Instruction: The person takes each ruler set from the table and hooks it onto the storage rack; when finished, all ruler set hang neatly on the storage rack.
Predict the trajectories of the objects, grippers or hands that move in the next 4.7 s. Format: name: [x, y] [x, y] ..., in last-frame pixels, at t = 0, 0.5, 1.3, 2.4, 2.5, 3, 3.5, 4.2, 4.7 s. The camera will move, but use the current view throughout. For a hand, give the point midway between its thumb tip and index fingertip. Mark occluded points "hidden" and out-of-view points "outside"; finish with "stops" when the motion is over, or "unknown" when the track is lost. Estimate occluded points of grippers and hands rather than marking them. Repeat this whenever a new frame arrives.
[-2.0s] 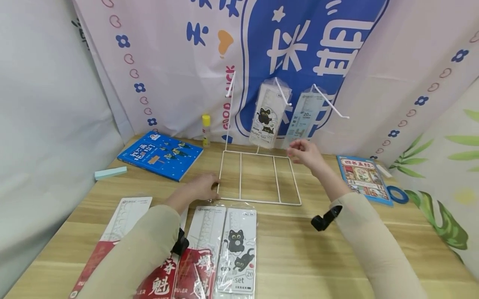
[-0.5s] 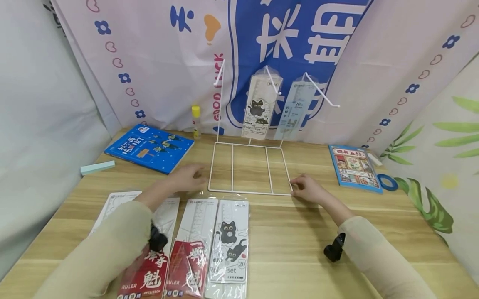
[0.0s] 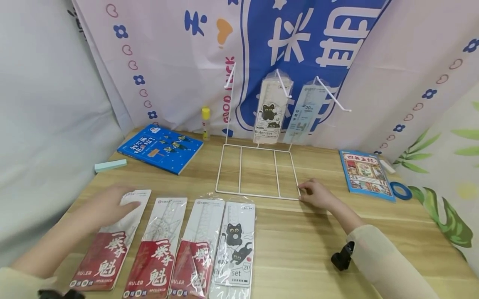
red and white ruler set: [116, 238] [117, 238] [118, 239] [162, 181] [175, 174] [200, 148] [203, 144] [215, 126] [224, 112]

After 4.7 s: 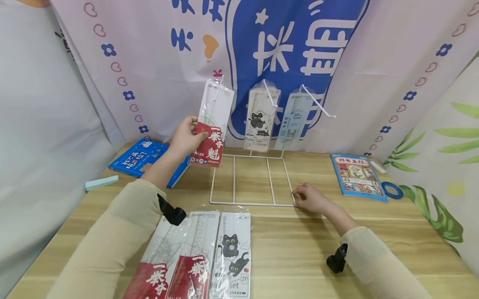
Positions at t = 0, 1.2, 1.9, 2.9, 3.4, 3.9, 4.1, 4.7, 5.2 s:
red and white ruler set: [213, 122] [223, 114] stops
red and white ruler set: [156, 261] [156, 261] [156, 261] [157, 260] [149, 254] [152, 249] [152, 248] [166, 220] [190, 166]
left hand: [198, 128] [200, 144] [177, 186] [160, 251] [157, 237] [155, 226] [156, 225] [163, 199] [177, 160]

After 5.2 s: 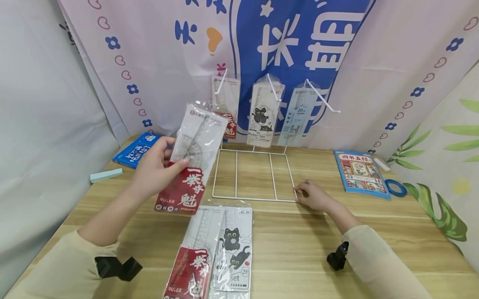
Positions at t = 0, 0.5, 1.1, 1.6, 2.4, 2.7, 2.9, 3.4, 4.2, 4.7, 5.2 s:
red and white ruler set: [192, 159] [194, 150] [199, 143] [205, 129] [212, 115] [214, 112] [215, 112] [227, 112] stops
red and white ruler set: [197, 252] [197, 252] [197, 252] [197, 252] [197, 252] [197, 252] [197, 252] [197, 252] [197, 250] [195, 249] [198, 240]
left hand: [180, 154] [183, 142] [189, 134] [195, 122] [202, 113] [203, 115] [203, 117] [199, 128] [198, 242] [196, 246] [192, 231]

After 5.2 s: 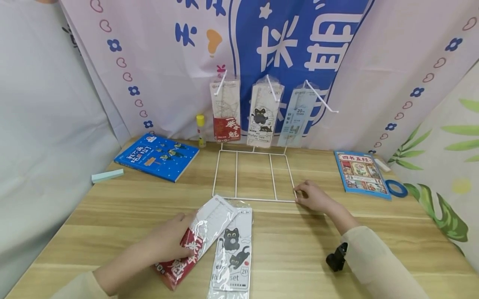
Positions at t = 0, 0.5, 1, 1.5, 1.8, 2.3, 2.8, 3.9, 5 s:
red and white ruler set: [198, 240] [194, 238] [195, 228] [188, 182] [186, 156] [185, 149] [186, 146] [205, 118] [223, 113]
left hand: [192, 231] [186, 228] [186, 222] [174, 184] [170, 160] [170, 153] [172, 149] [191, 124] [206, 152]

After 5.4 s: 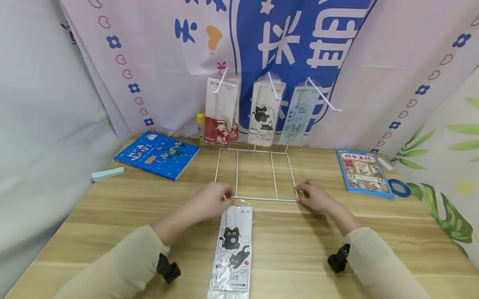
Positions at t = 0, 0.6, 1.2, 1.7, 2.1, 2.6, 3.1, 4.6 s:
black cat ruler set: [233, 250] [232, 250] [225, 240] [225, 238] [228, 221] [250, 165] [252, 152] [256, 125]
left hand: [227, 200] [238, 248] [226, 226] [224, 220] [226, 205] [239, 160] [242, 147] [243, 124]

